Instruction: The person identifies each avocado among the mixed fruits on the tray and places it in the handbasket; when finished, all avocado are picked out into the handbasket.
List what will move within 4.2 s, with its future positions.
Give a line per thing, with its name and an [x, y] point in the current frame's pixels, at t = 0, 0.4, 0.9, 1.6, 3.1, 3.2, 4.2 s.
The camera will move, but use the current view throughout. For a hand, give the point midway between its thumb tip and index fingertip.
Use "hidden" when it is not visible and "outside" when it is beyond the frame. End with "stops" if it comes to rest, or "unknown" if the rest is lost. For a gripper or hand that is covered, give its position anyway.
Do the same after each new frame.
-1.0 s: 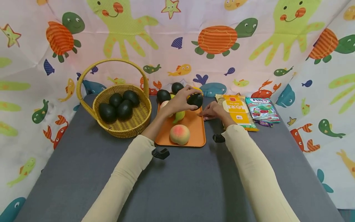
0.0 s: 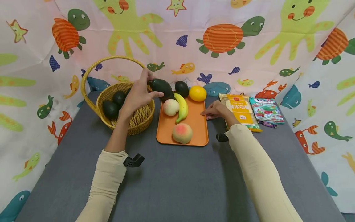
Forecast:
dark green avocado: [160, 88] [143, 92] [143, 102] stops
left hand: [160, 88] [142, 90] [147, 99] [148, 99] [188, 85] [188, 85] [185, 86]

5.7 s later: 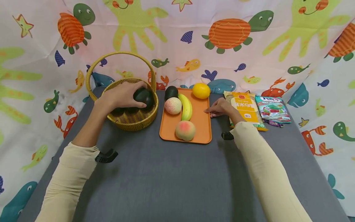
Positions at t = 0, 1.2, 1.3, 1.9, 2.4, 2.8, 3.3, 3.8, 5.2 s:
dark green avocado: [143, 97] [124, 112] [124, 112] [124, 111] [123, 112] [123, 113] [123, 113] [123, 113] hidden
dark green avocado: [171, 93] [171, 93] [171, 93] [171, 93] [171, 93] [171, 93] [174, 93] [174, 91] [164, 89]
left hand: [150, 98] [129, 111] [128, 111] [130, 108] [156, 97] [171, 91] [179, 88] [179, 90] [170, 87]

